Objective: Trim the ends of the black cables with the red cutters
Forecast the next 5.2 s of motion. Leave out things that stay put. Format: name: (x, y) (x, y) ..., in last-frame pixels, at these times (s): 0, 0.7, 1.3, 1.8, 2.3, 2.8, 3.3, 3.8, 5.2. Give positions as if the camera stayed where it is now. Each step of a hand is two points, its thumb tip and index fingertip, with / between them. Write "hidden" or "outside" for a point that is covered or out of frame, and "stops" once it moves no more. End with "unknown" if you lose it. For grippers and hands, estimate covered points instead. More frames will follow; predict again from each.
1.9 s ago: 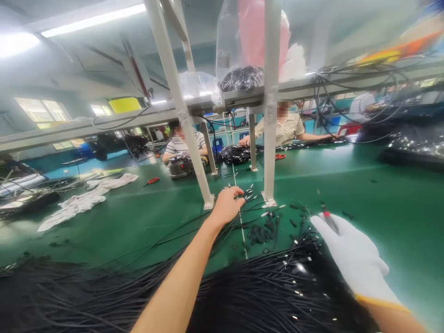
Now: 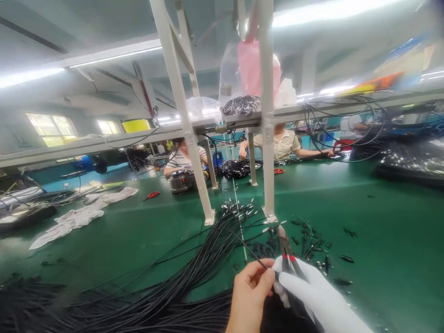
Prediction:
red-handled cutters: (288, 255) (273, 271) (272, 270) (272, 271) (274, 271) (271, 276) (272, 274) (272, 276) (276, 289)
black cable with connector: (258, 261) (230, 250) (230, 249) (231, 252) (234, 250) (231, 255) (231, 251) (239, 260) (245, 263)
left hand: (277, 269)/(276, 264) (246, 253)/(246, 256) (247, 254)/(247, 256) (247, 256)/(246, 258) (254, 260)/(249, 256) (251, 263)/(246, 260) (244, 255)/(245, 258) (247, 262)/(248, 262) (256, 275)/(258, 278)
right hand: (275, 270)/(273, 272) (280, 274)/(278, 252) (280, 273)/(277, 248) (282, 273)/(278, 255) (284, 275)/(282, 266) (282, 279)/(282, 275) (280, 277)/(278, 263) (280, 278)/(277, 258) (286, 290)/(284, 279)

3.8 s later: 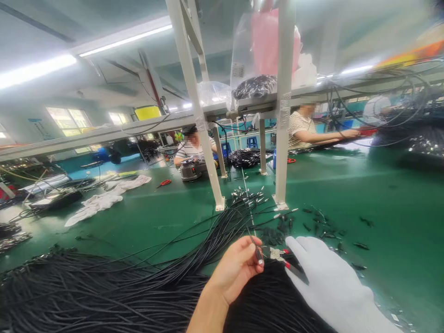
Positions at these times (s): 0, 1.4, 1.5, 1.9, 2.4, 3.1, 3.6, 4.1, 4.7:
red-handled cutters: (284, 257) (287, 269) (288, 270) (288, 268) (285, 260) stops
black cable with connector: (252, 240) (257, 243) (258, 244) (254, 243) (248, 237) (244, 233) stops
left hand: (260, 242)/(260, 243) (268, 254)/(270, 257) (269, 255)/(271, 258) (265, 252)/(265, 255) (261, 240)/(260, 243) (258, 236)/(257, 241) (263, 241)/(257, 243) stops
right hand: (291, 259)/(289, 241) (297, 270)/(295, 260) (300, 270)/(298, 266) (298, 271)/(301, 273) (293, 264)/(289, 245) (293, 264)/(295, 252) (288, 266)/(292, 263) (290, 264)/(293, 260) (288, 264)/(296, 260)

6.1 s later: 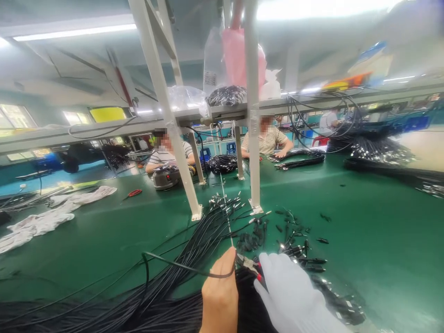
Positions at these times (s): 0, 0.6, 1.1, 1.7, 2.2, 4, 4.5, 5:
red-handled cutters: (255, 268) (258, 271) (265, 263) (260, 271) (259, 273) hidden hidden (301, 234)
black cable with connector: (216, 276) (219, 264) (211, 246) (230, 263) (231, 266) (241, 269) (250, 281) (241, 268)
left hand: (229, 265)/(237, 252) (232, 262)/(239, 250) (224, 244)/(226, 255) (235, 252)/(235, 263) (235, 252)/(236, 264) (244, 279)/(236, 296) (252, 292)/(240, 317) (246, 273)/(240, 297)
right hand: (264, 273)/(268, 267) (267, 273)/(269, 274) (266, 266)/(267, 261) (266, 270)/(260, 252) (265, 270)/(259, 253) unknown

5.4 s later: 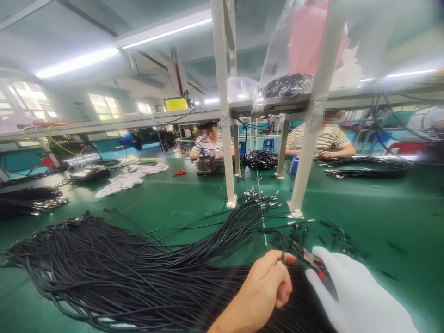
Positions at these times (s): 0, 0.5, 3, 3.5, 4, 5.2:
red-handled cutters: (316, 265) (300, 276) (301, 272) (304, 277) (307, 282) (310, 271)
black cable with connector: (282, 255) (275, 250) (272, 246) (270, 242) (275, 248) (273, 247)
left hand: (286, 269)/(297, 271) (276, 259)/(285, 255) (291, 262)/(284, 251) (290, 263)/(282, 244) (294, 264)/(284, 256) (288, 264)/(282, 248)
right hand: (319, 270)/(318, 251) (311, 278)/(309, 262) (316, 271)/(313, 258) unknown

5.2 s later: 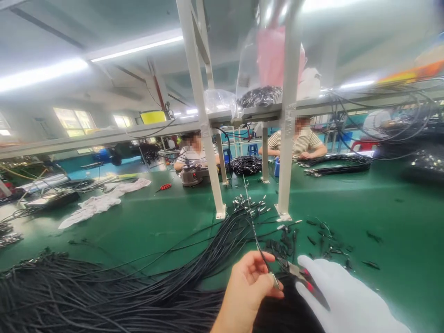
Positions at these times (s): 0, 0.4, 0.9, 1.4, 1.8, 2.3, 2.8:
red-handled cutters: (303, 278) (298, 278) (297, 280) (297, 283) stops
black cable with connector: (264, 260) (265, 261) (267, 263) (267, 268) (268, 271) (268, 269) (269, 273)
left hand: (280, 277)/(274, 259) (276, 279)/(267, 252) (273, 282)/(268, 253) (270, 290)/(269, 258) (268, 293)/(270, 260) (265, 285)/(272, 267) (266, 284)/(274, 272)
right hand: (307, 277)/(301, 260) (307, 276)/(301, 252) (308, 276)/(297, 253) (312, 278)/(299, 260) (311, 276)/(302, 268) (299, 279)/(295, 256) (300, 278)/(298, 269)

